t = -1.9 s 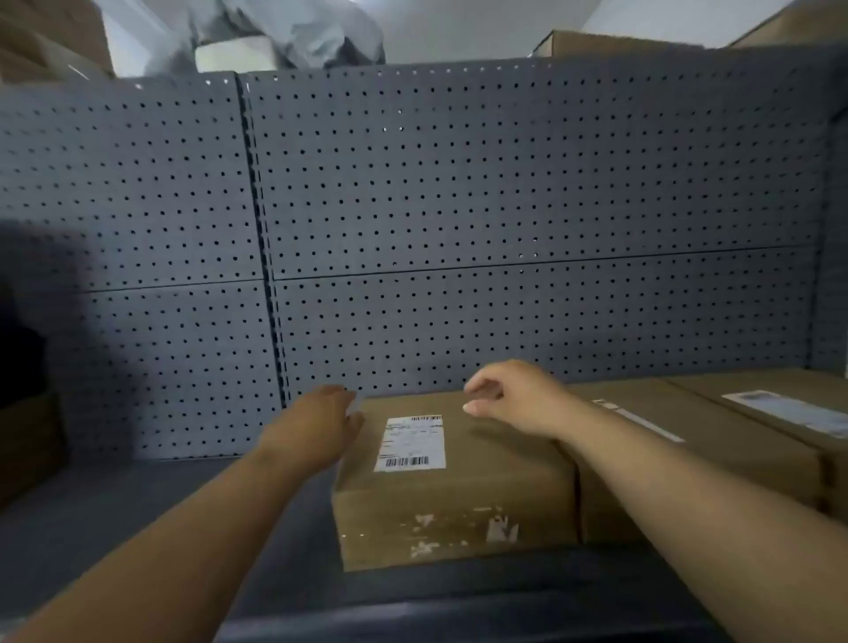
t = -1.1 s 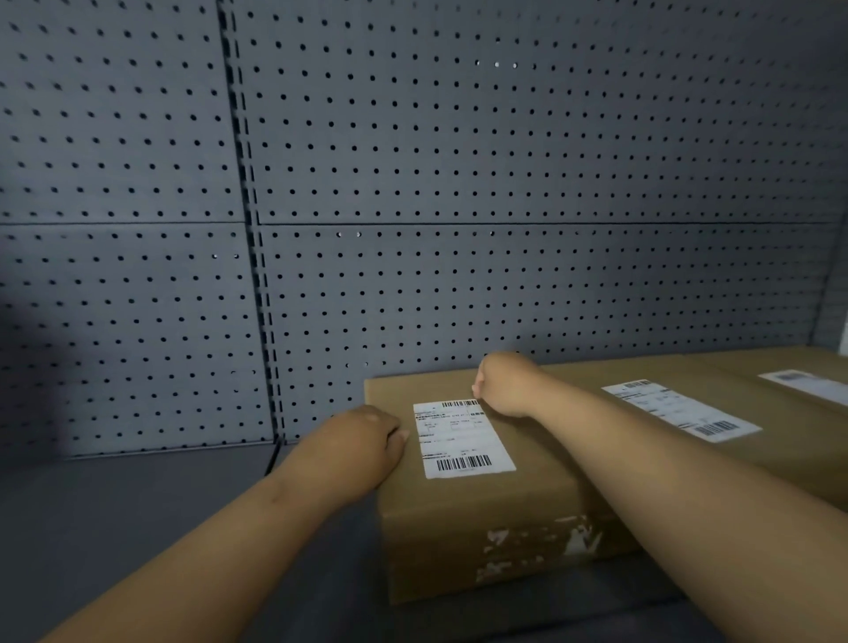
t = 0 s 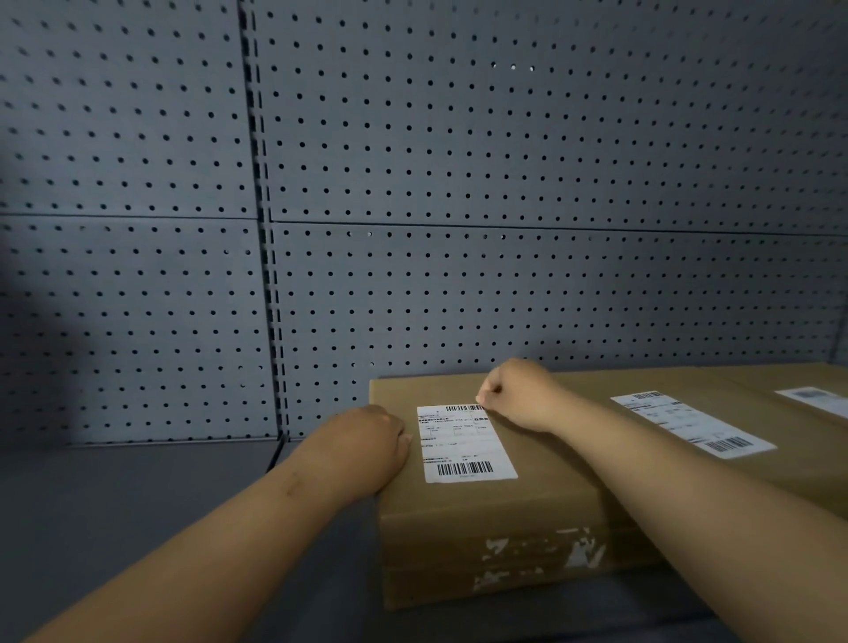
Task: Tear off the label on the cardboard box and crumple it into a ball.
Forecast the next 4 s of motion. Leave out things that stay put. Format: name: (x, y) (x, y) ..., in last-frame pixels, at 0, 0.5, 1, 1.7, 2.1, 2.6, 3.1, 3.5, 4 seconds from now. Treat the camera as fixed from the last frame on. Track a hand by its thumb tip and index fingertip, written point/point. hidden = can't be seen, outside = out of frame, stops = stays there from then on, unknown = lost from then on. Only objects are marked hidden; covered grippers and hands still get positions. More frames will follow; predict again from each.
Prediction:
right hand: (481, 393)/(479, 408) (476, 393)/(489, 416) (482, 391)/(482, 406) (485, 401)/(482, 405) (479, 371)/(474, 381) (460, 392)/(461, 396) (435, 393)/(437, 393) (411, 406)/(408, 378) (419, 391)/(421, 400)

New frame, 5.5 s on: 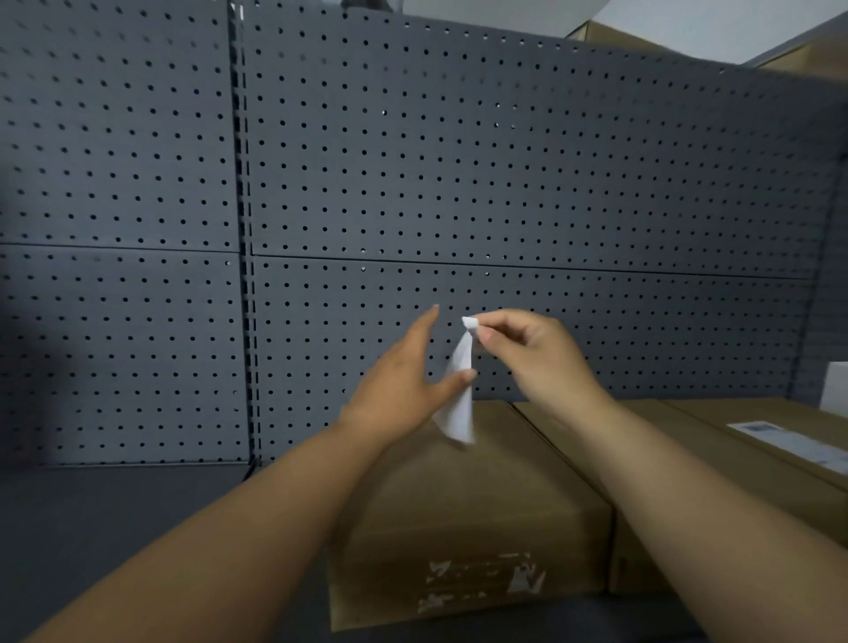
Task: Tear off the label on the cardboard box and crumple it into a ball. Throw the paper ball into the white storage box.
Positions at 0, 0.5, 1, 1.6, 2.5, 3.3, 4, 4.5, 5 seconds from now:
white shipping label: (458, 388) (308, 335) (361, 370) (286, 366) (312, 396) (308, 419) (237, 430) (239, 437) (237, 438)
left hand: (473, 364)/(438, 301) (321, 325)/(312, 353) (379, 357)/(378, 343) (377, 395)/(366, 389) (303, 398)/(306, 405) (316, 413)/(312, 413) (347, 412)/(345, 412) (350, 409)/(348, 407) (342, 417)/(338, 413)
right hand: (481, 325)/(460, 317) (443, 371)/(434, 369) (410, 346)/(391, 370) (394, 348)/(379, 374) (441, 412)/(442, 425) (349, 443)/(352, 446) (385, 486)/(387, 495) (438, 480)/(436, 485) (412, 459)/(416, 469)

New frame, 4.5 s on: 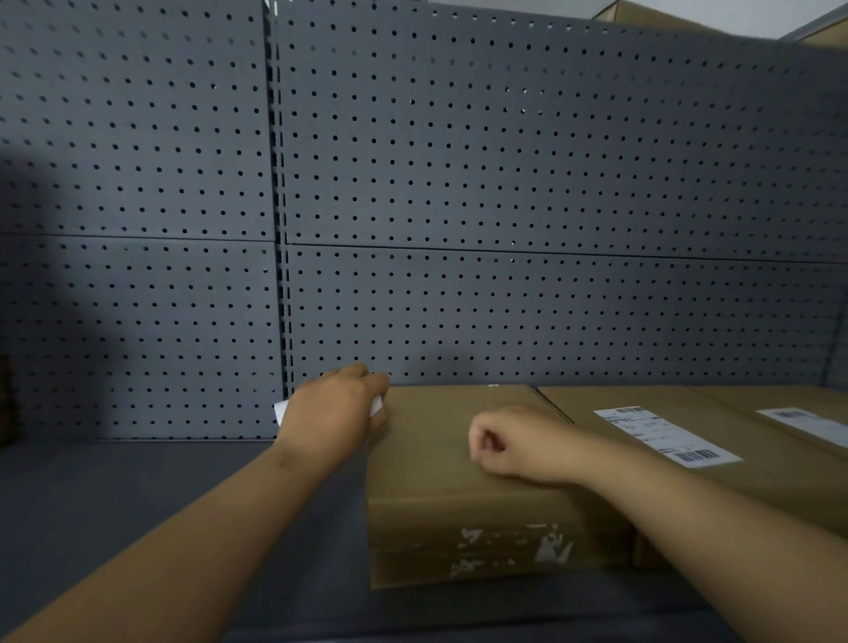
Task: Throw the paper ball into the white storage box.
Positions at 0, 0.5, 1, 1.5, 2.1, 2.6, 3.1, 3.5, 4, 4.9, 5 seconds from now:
white shipping label: (282, 412) (280, 414) (257, 408) (244, 414) (427, 386) (697, 364) outside outside outside outside outside
left hand: (383, 388)/(381, 387) (375, 396)/(371, 393) (352, 388)/(346, 391) (340, 394)/(333, 400) (433, 371)/(426, 376) (714, 354)/(694, 352) outside outside outside outside outside
right hand: (468, 455)/(466, 460) (442, 436)/(445, 446) (423, 403)/(429, 414) (402, 423)/(403, 439) (538, 379)/(535, 390) (752, 365)/(749, 377) outside outside outside outside outside

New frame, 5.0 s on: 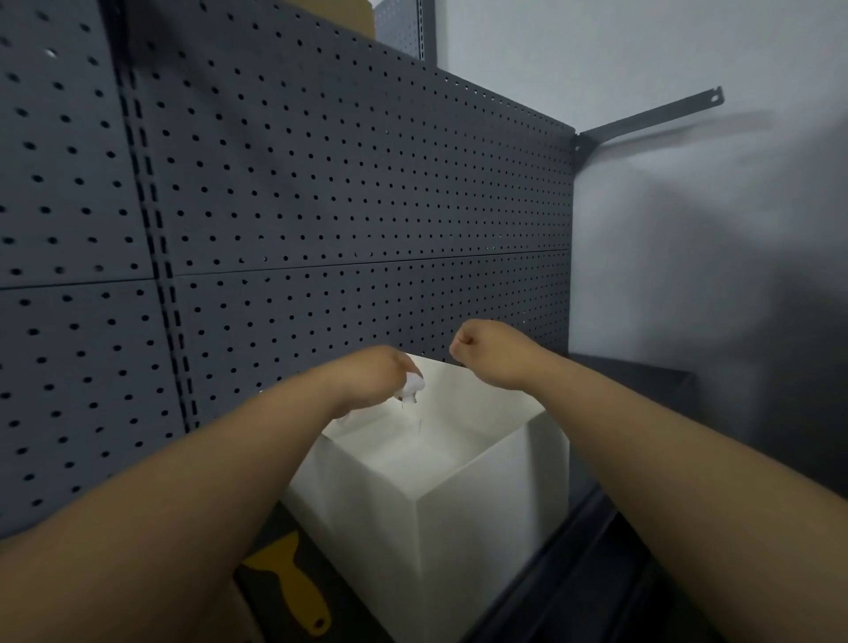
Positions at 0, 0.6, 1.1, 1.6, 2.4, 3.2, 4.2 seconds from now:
white shipping label: (411, 387) (392, 410) (383, 433) (403, 433) (392, 455) stops
left hand: (416, 384)/(421, 387) (427, 395)/(415, 398) (421, 391)/(434, 389) (419, 383)/(430, 384) (427, 383)/(422, 371) (432, 381)/(415, 395) (429, 407)/(410, 403)
right hand: (458, 345)/(468, 358) (461, 354)/(470, 363) (446, 369)/(435, 357) (448, 376)/(449, 376) (440, 396)/(447, 384) (452, 367)/(444, 338) (448, 381)/(449, 345)

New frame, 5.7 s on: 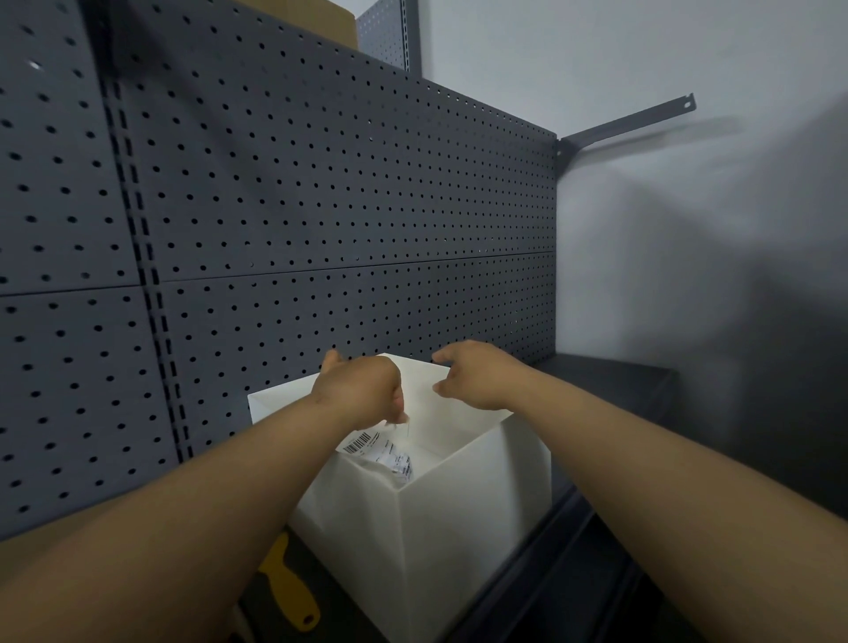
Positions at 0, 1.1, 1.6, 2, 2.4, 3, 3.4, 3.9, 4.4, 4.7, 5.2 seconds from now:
left hand: (404, 407)/(387, 414) (427, 376)/(387, 408) (409, 368)/(363, 401) (404, 380)/(348, 401) (409, 383)/(354, 403) (408, 383)/(355, 405) (406, 386)/(353, 406) (406, 383)/(353, 405) (398, 386)/(391, 392) (403, 388)/(398, 395) (390, 391)/(391, 392)
right hand: (433, 382)/(433, 355) (417, 398)/(428, 396) (438, 395)/(435, 400) (423, 410)/(435, 406) (426, 387)/(438, 393) (435, 406)/(443, 402) (422, 418)/(444, 410) (449, 400)/(422, 410) (445, 397)/(408, 412) (446, 395)/(407, 407) (456, 389)/(425, 398)

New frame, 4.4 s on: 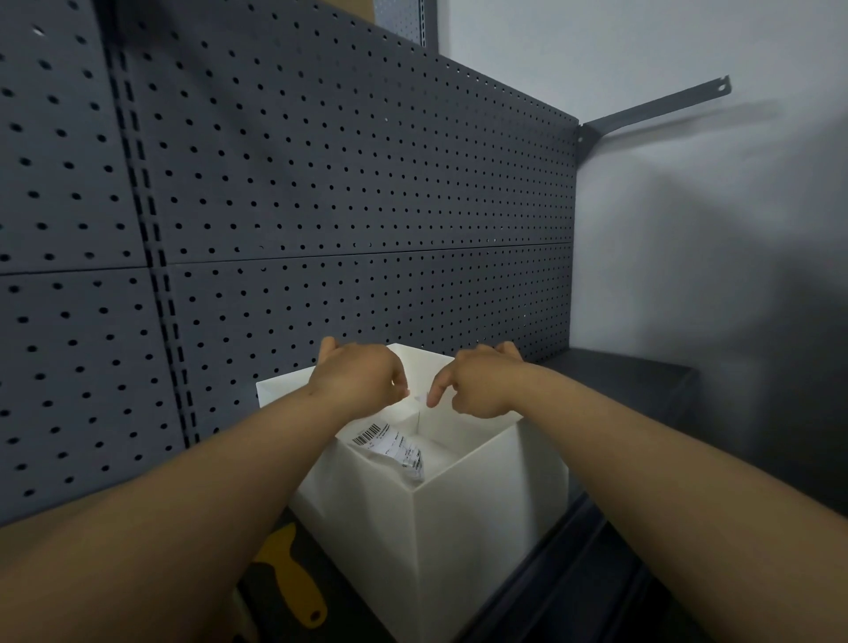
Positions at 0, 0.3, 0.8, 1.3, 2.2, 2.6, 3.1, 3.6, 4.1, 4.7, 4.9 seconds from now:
left hand: (411, 378)/(403, 384) (416, 381)/(410, 387) (402, 383)/(403, 384) (400, 401)/(387, 396) (415, 395)/(403, 405) (409, 424)/(381, 407) (409, 400)/(416, 391) (413, 395)/(406, 387) (405, 385)/(410, 369) (409, 390)/(404, 396) (395, 395)/(409, 387)
right hand: (460, 391)/(420, 405) (460, 388)/(419, 400) (471, 383)/(438, 391) (455, 384)/(429, 382) (464, 389)/(440, 383) (464, 392)/(438, 385) (462, 398)/(439, 390) (468, 401)/(441, 394) (470, 404)/(442, 397) stops

